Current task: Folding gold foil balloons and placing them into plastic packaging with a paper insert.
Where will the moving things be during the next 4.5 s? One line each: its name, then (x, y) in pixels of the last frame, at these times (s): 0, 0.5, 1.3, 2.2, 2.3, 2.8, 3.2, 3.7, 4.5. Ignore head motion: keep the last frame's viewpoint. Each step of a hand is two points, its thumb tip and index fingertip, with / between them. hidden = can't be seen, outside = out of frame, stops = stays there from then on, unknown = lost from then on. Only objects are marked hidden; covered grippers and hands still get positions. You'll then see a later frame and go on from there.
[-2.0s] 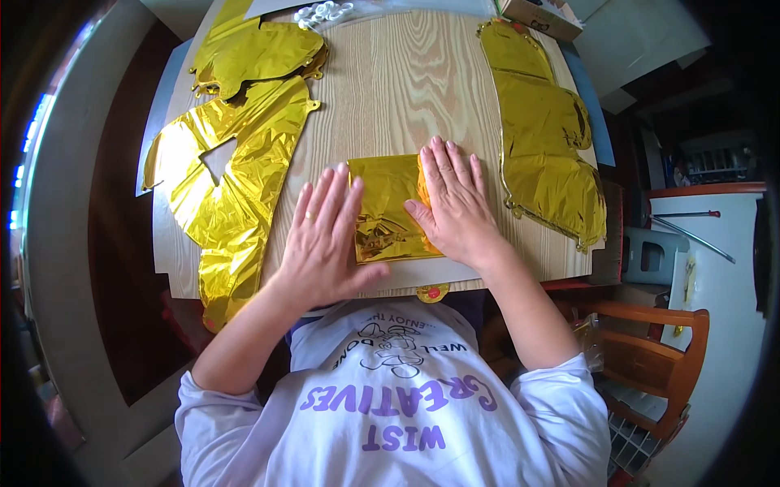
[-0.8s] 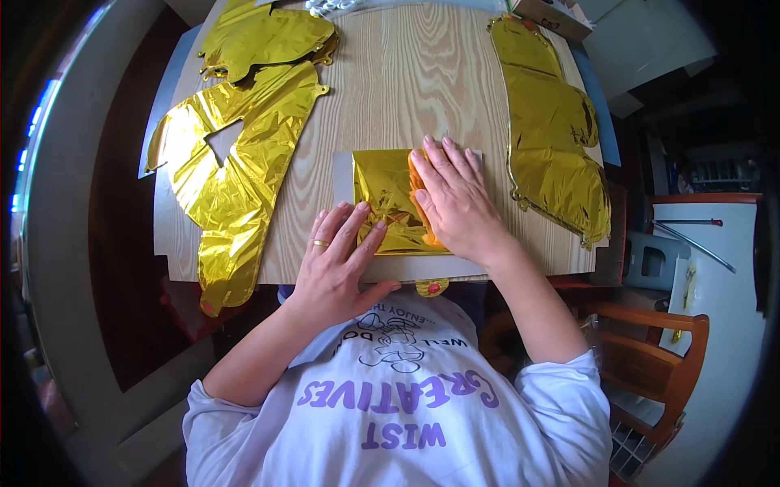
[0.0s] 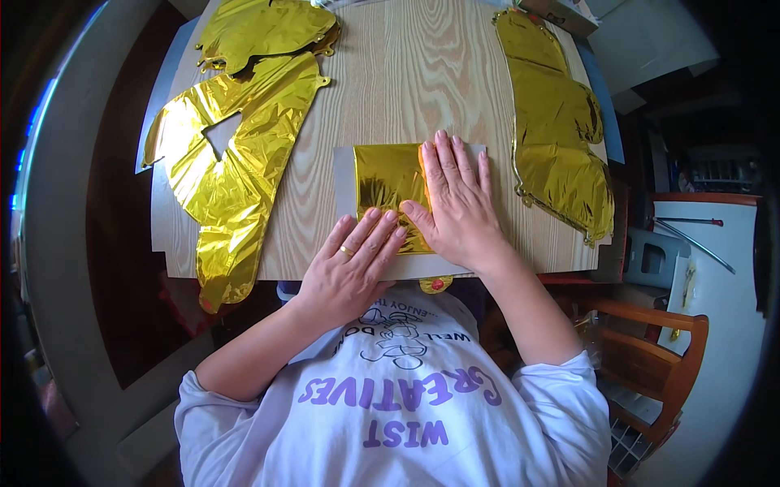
folded gold foil balloon: (400, 196) (400, 196) (400, 196) (400, 196) (400, 196) (400, 196) (400, 196) (422, 202) (429, 232)
grey paper insert card: (414, 264) (414, 264) (414, 264) (414, 264) (414, 264) (414, 264) (414, 264) (433, 274) (440, 309)
left hand: (389, 289)/(402, 227) (386, 290)/(402, 232) (421, 226)/(384, 153) (462, 223)/(433, 143) (459, 224)/(431, 153) (439, 235)/(406, 162) (436, 228)/(407, 154) (398, 165)/(396, 140) (388, 205)/(384, 186)
right hand: (407, 202)/(434, 141) (421, 192)/(447, 137) unknown

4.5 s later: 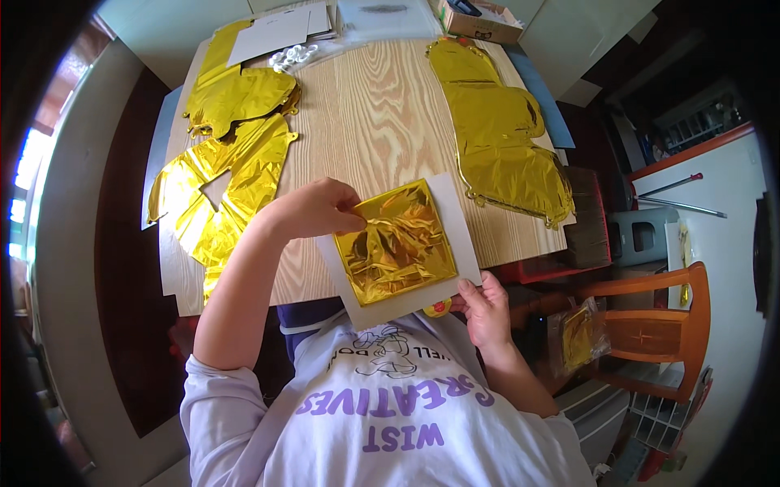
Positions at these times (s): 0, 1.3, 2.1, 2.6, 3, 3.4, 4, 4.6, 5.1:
folded gold foil balloon: (394, 242) (391, 219) (382, 226) (374, 220) (377, 219) (375, 218) (375, 215) (366, 198) (375, 185)
grey paper insert card: (407, 296) (365, 281) (358, 247) stops
left hand: (359, 229)/(354, 216) (352, 214)/(338, 168) (345, 249)/(328, 195) (366, 262)/(363, 208) (361, 267)/(359, 222) (360, 261)/(354, 225) (344, 224)/(346, 213) (344, 217)/(343, 207) (339, 192)/(336, 188)
right hand: (463, 280)/(459, 275) (451, 189)/(455, 184) (397, 183)/(387, 164) (389, 210)/(392, 167) (425, 251)/(412, 233) (416, 230)/(413, 225) (430, 282)/(409, 259) (403, 211)/(399, 200) (384, 240)/(379, 223)

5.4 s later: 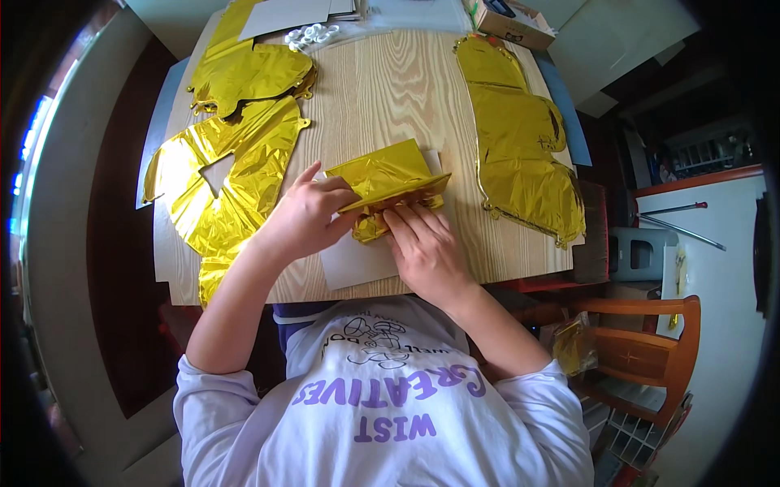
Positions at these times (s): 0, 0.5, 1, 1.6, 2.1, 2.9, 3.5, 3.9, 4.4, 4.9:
left hand: (353, 214)/(355, 202) (353, 216)/(358, 203) (346, 202)/(350, 194) (347, 198)/(348, 191) (353, 192)/(352, 183) (353, 182)/(351, 177) (353, 182)/(350, 178) (354, 180)/(352, 175) (357, 187)/(356, 179) (357, 183)/(359, 174)
right hand: (394, 240)/(392, 211) (391, 243)/(391, 212) (384, 239)/(386, 210) (385, 236)/(385, 207) (389, 231)/(386, 201) (428, 206)/(439, 173) (413, 200)/(427, 161) (422, 234)/(420, 213) (416, 217)/(426, 216) (416, 211)/(419, 191)

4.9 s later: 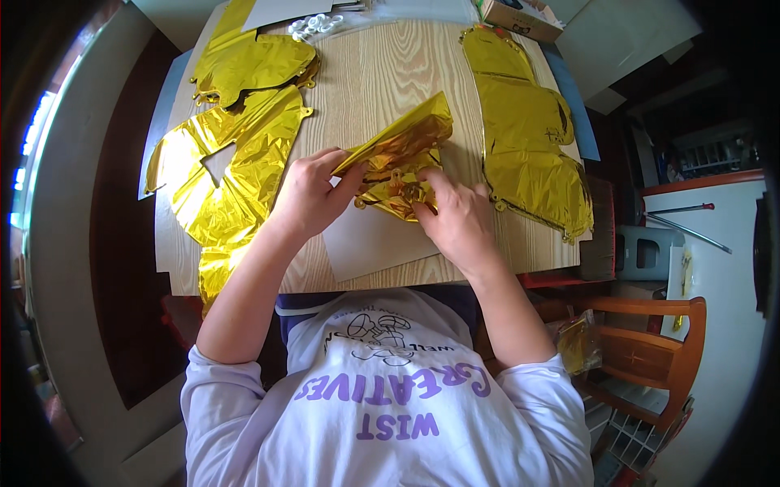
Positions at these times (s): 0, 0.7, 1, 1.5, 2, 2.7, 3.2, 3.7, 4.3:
folded gold foil balloon: (397, 163) (402, 180) (403, 178) (398, 174) (398, 168) (403, 175) (399, 163) (392, 156) (391, 146)
left hand: (360, 172)/(361, 163) (378, 211)/(374, 193) (377, 211)/(375, 194) (379, 210)/(373, 196) (396, 206)/(374, 195) (381, 203)/(376, 193) (375, 172)/(361, 158) (372, 167)/(356, 156) (364, 146)/(348, 130)
right hand: (420, 201)/(423, 181) (462, 208)/(481, 191) (458, 233)/(447, 215) (445, 199)/(441, 186) (448, 205)/(435, 191) (441, 218)/(436, 219) (431, 201)/(415, 201) (404, 180)/(404, 179) (399, 208)/(408, 189)

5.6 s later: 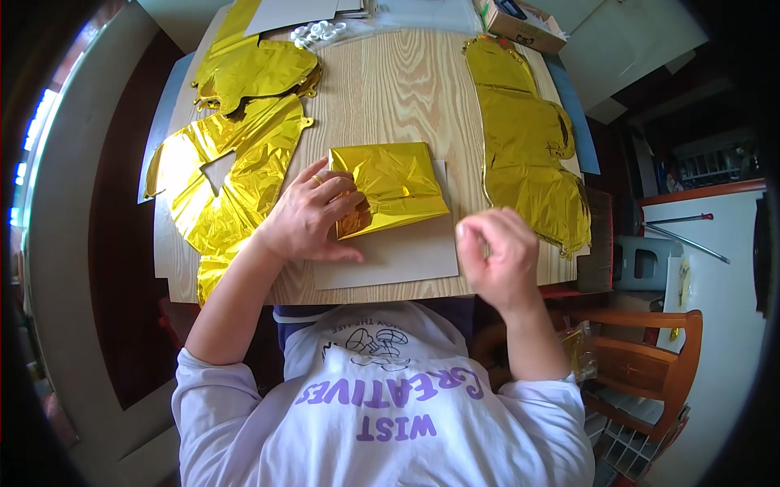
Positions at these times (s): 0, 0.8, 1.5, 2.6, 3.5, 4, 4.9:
folded gold foil balloon: (388, 187) (393, 223) (397, 244) (387, 250) (377, 244) (382, 238) (382, 238)
grey paper insert card: (392, 246) (392, 246) (392, 246) (392, 246) (384, 298) (324, 213) (324, 213)
left hand: (361, 251)/(361, 196) (379, 260)/(370, 176) (379, 284)/(385, 201) (388, 290)/(386, 207) (363, 288)/(331, 192) (396, 281)/(380, 200) (353, 300)/(367, 259)
right hand: (455, 227)/(460, 223) (432, 240)/(446, 187) (435, 277)/(438, 266) (383, 260)/(413, 206) (394, 258)/(413, 188) (395, 242)/(423, 183) (390, 247)/(408, 190)

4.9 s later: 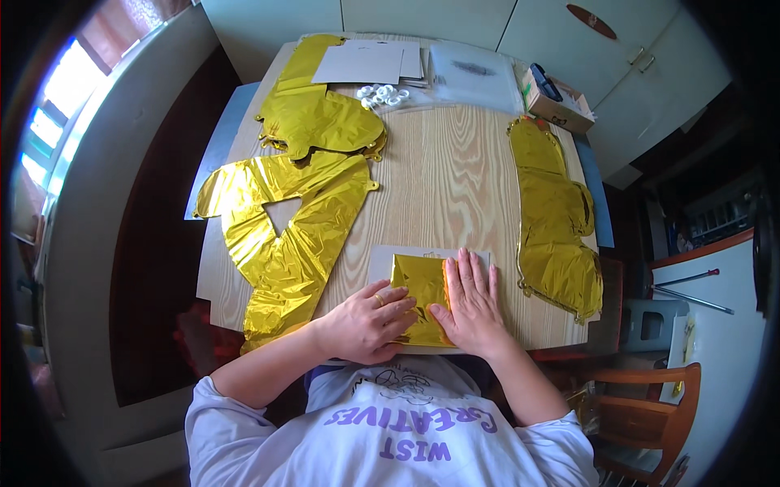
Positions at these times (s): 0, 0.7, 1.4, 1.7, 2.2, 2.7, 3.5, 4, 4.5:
folded gold foil balloon: (423, 300) (423, 300) (423, 300) (423, 300) (437, 286) (438, 282) (431, 290) (425, 298) (425, 298)
small white ribbon roll: hidden hidden (396, 104) (428, 149) (449, 349) hidden hidden hidden hidden
left hand: (397, 351)/(415, 316) (399, 334)/(413, 318) (401, 337)/(415, 321) (396, 336)/(414, 320) (394, 306)/(410, 296) (395, 304)/(413, 293) (406, 343)/(413, 301) (412, 343)/(412, 270) (422, 338)/(414, 258)
right hand: (432, 307)/(453, 258) (443, 300)/(461, 253) (400, 108)/(402, 104) (435, 156)/(436, 154) (460, 356)/(461, 351) (450, 311)/(443, 294) (464, 290)/(473, 254) (431, 310)/(457, 264) (438, 298)/(460, 249)

